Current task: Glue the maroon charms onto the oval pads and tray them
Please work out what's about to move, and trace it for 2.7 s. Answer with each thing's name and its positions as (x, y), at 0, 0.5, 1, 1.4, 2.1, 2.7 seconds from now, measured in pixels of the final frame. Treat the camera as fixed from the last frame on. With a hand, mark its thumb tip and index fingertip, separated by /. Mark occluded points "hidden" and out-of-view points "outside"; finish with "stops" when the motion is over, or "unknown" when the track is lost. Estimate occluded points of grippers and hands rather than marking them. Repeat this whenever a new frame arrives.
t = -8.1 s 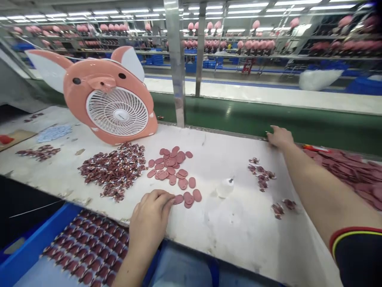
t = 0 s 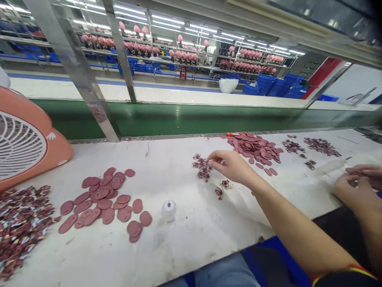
maroon and white charm: (219, 193) (217, 193) (215, 271) outside outside outside
right hand: (207, 166)/(207, 165) (218, 198)/(217, 195) (219, 284)/(207, 280) outside outside outside

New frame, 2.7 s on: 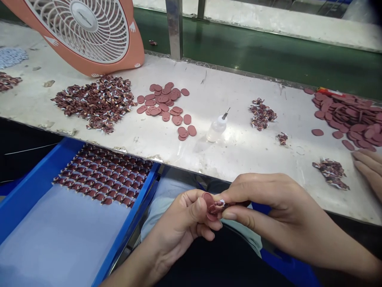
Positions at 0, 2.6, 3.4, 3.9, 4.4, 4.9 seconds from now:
maroon oval pad: (209, 206) (209, 205) (197, 195) (196, 197) (193, 171) (99, 203)
maroon and white charm: (217, 206) (217, 222) (201, 195) (201, 200) (186, 182) (92, 207)
left hand: (204, 198)/(214, 211) (205, 207)/(211, 206) (187, 185)/(203, 197) (184, 188)/(204, 200) (188, 189)/(183, 187) (101, 205)/(98, 206)
right hand: (225, 211)/(213, 207) (226, 222)/(204, 211) (220, 195)/(208, 187) (206, 204)/(194, 198) (197, 187)/(185, 176) unknown

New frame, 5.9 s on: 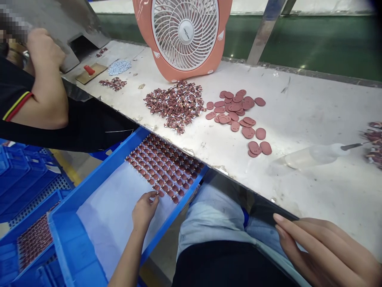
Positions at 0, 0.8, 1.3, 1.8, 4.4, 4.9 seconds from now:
maroon oval pad: (254, 147) (254, 147) (254, 147) (254, 147) (279, 232) (277, 232)
clear needle-tip glue bottle: (312, 155) (312, 155) (312, 155) (312, 155) hidden outside
maroon and white charm: (156, 190) (156, 189) (156, 189) hidden (201, 191) (201, 191)
left hand: (158, 196)/(155, 194) (158, 194)/(155, 193) (159, 194)/(156, 191) (162, 184)/(158, 177) (291, 242)/(289, 217) (287, 241)/(285, 217)
right hand: (280, 226)/(277, 220) (278, 223)/(276, 217) (281, 225)/(279, 219) (341, 206)/(347, 196) unknown

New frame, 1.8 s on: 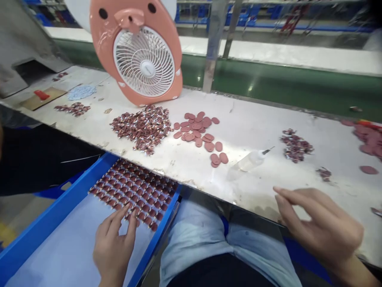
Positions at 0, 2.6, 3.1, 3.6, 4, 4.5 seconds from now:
maroon oval pad: (215, 159) (237, 233) stops
clear needle-tip glue bottle: (249, 162) hidden (340, 271) (341, 271) (342, 272) (346, 269)
left hand: (136, 213)/(131, 205) (241, 239)/(239, 217) (238, 239)/(238, 218) stops

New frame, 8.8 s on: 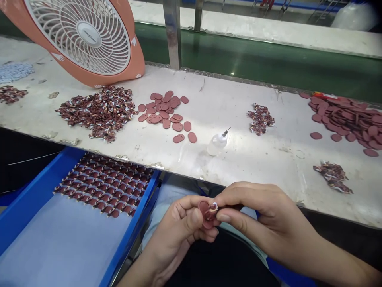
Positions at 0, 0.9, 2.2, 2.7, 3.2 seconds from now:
maroon oval pad: (206, 214) (203, 211) (206, 208) (211, 231) (203, 216)
maroon and white charm: (212, 210) (210, 209) (211, 212) (217, 227) (226, 247)
left hand: (203, 210)/(211, 212) (200, 205)/(208, 208) (204, 203)/(212, 207) (219, 251)/(215, 221) (205, 227)/(209, 208)

